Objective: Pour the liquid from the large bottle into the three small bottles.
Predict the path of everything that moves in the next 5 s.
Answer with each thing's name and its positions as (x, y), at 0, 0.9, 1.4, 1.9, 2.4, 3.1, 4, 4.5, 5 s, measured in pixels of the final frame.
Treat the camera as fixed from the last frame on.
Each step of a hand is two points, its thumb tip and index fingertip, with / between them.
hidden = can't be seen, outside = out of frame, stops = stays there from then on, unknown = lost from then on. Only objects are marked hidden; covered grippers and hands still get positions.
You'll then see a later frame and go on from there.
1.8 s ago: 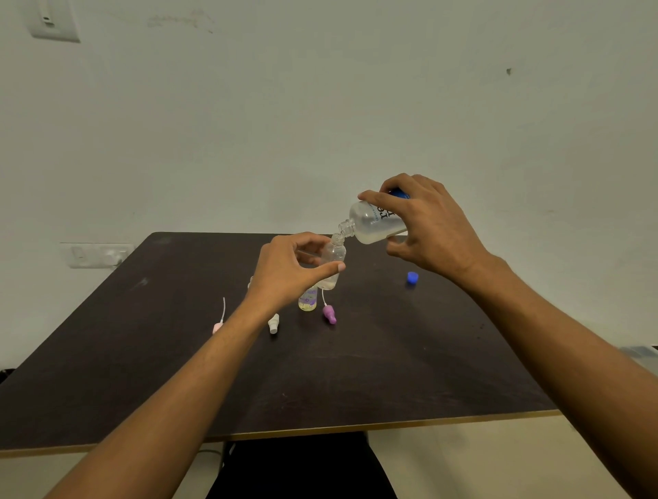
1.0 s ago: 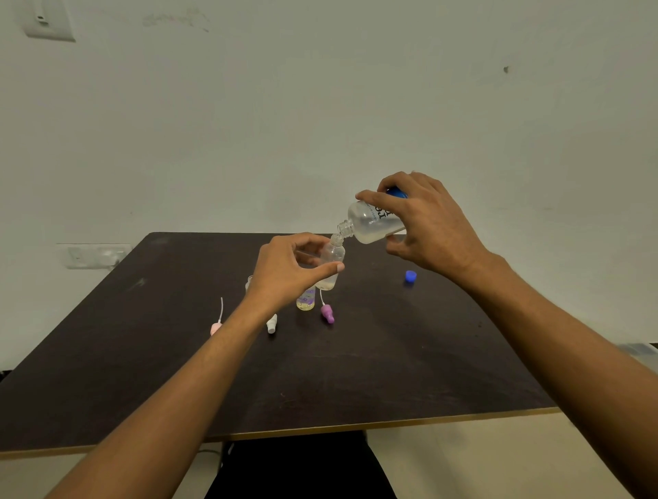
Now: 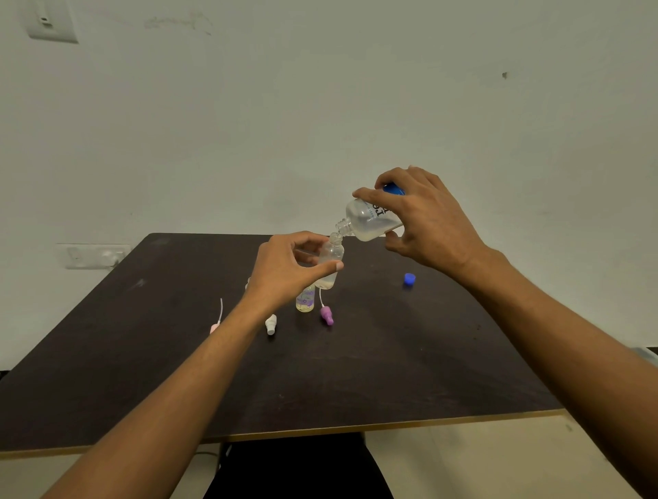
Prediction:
large clear bottle with blue label: (373, 216) (369, 215) (369, 214) (369, 212) (368, 213) (377, 229) (391, 248) (375, 256) (374, 269)
small clear bottle: (329, 260) (328, 261) (328, 262) (329, 263) (328, 264) (327, 257) (314, 254) (216, 276) (204, 296)
left hand: (343, 263)/(331, 241) (341, 264)/(328, 242) (341, 265)/(330, 243) (342, 266)/(331, 244) (341, 266)/(331, 244) (339, 261)/(328, 240) (323, 258)/(312, 239) (227, 277)/(214, 261) (212, 300)/(202, 284)
right hand: (390, 234)/(366, 189) (389, 230)/(362, 188) (389, 229)/(361, 187) (390, 222)/(358, 187) (389, 224)/(356, 188) (375, 255)/(374, 209) (378, 257)/(393, 222) (373, 264)/(384, 227) (375, 277)/(387, 239)

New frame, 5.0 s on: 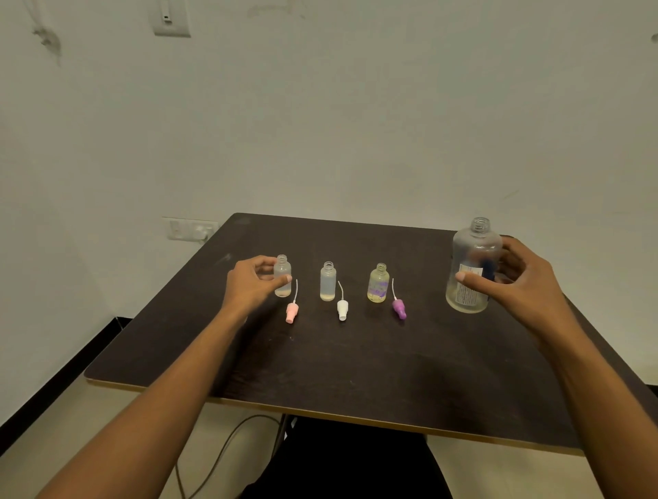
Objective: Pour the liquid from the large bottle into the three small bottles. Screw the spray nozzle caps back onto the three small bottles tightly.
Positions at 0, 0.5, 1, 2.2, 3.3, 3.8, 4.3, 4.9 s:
large clear bottle with blue label: (473, 268) (487, 262) (558, 254) (512, 233) (483, 245) stops
left hand: (290, 280)/(281, 264) (290, 286)/(279, 269) (288, 289)/(279, 270) (361, 360)/(354, 321) (395, 334)/(383, 299) (369, 318)/(358, 285) (388, 302)/(367, 266) (391, 288)/(374, 266)
right hand: (467, 276)/(482, 235) (473, 277)/(490, 237) (494, 272)/(515, 241) (473, 256)/(496, 240) (482, 262)/(520, 240) (459, 280)/(481, 253) (422, 291)/(439, 267) (391, 308)/(403, 291)

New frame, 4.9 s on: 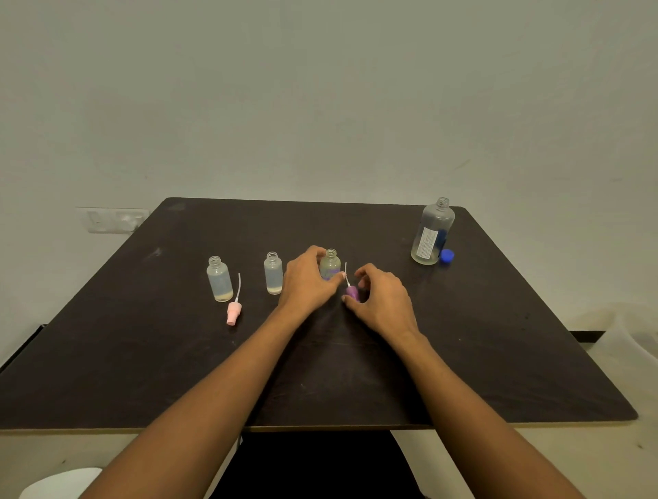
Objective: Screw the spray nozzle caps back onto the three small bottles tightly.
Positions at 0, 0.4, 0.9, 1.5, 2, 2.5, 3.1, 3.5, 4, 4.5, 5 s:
small yellowish bottle with purple label: (330, 268) (330, 270) (343, 267) (352, 275) (356, 283) (357, 284) (358, 285) (360, 286) (360, 287) (362, 296) (353, 274)
purple spray nozzle cap: (352, 293) (363, 287) (418, 232) (411, 215) (372, 245) (371, 243) (370, 243) (372, 247) (370, 251) (367, 256) (360, 245)
left hand: (343, 274)/(324, 252) (339, 277)/(324, 258) (355, 273)/(339, 253) (365, 283)/(347, 255) (368, 287)/(350, 255) (368, 284)/(346, 250) (371, 284)/(350, 250) (374, 288)/(353, 256) (375, 289)/(350, 254) (377, 297)/(353, 263) (367, 281)/(349, 254)
right hand: (344, 296)/(356, 277) (355, 290)/(364, 279) (409, 236)/(414, 224) (403, 226)/(401, 212) (372, 258)/(365, 243) (349, 254)/(374, 254) (350, 260)/(369, 254) (357, 261)/(345, 238) (366, 268)/(353, 259) (360, 269)/(359, 262) (355, 257)/(352, 248)

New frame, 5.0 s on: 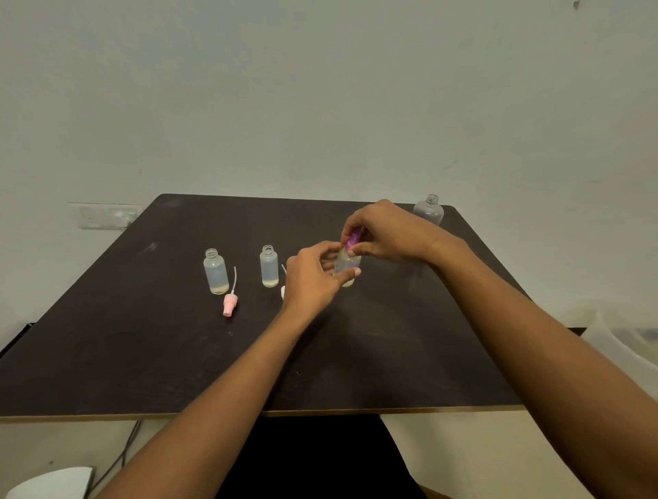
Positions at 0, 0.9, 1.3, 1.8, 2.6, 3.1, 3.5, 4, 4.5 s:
small yellowish bottle with purple label: (347, 266) (343, 214) stops
slim small clear bottle: (269, 266) (269, 266) (269, 266) (269, 266) (269, 266) (269, 266) (271, 265) (294, 257) (323, 257)
purple spray nozzle cap: (354, 239) (344, 195) stops
white spray nozzle cap: hidden hidden hidden hidden (285, 299) (285, 299) (283, 301) (345, 191) (350, 175)
left hand: (361, 273)/(343, 248) (348, 211)/(340, 206) (348, 217)/(339, 207) (352, 215)/(333, 191) (292, 261)/(271, 226) (272, 269)/(255, 245) (277, 269)/(265, 253) (303, 259)/(291, 241) (332, 261)/(320, 237)
right hand: (349, 250)/(346, 241) (343, 205)/(345, 200) (342, 210)/(346, 203) (357, 185)/(362, 183) (316, 252)/(314, 234) (302, 296)/(276, 292) (296, 297)/(276, 296) (345, 196)/(341, 180) (348, 188)/(349, 164)

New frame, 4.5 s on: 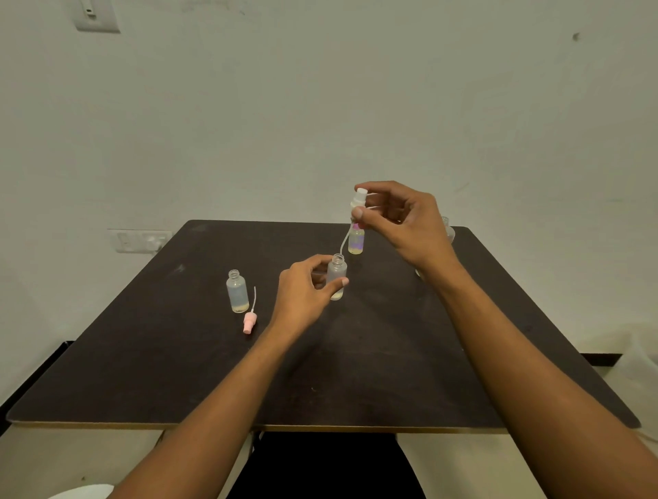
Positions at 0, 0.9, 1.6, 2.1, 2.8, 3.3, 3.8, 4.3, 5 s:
slim small clear bottle: (336, 277) (338, 277) (343, 281) (343, 280) (344, 279) (344, 274) (340, 275) (331, 265) (325, 233)
white spray nozzle cap: (359, 202) (339, 244) (345, 247) (347, 246) (348, 246) (348, 241) (342, 241) (335, 235) (325, 212)
left hand: (345, 280)/(333, 257) (347, 274)/(337, 252) (354, 278)/(344, 256) (355, 278)/(345, 254) (355, 278)/(345, 255) (355, 271)/(343, 251) (350, 274)/(338, 255) (344, 267)/(330, 246) (332, 233)/(322, 224)
right hand: (357, 213)/(359, 191) (338, 256)/(340, 235) (341, 260)/(336, 251) (343, 261)/(340, 251) (333, 258)/(350, 253) (331, 251)/(350, 250) (326, 251)/(346, 252) (333, 245)/(333, 231) (325, 213)/(328, 210)

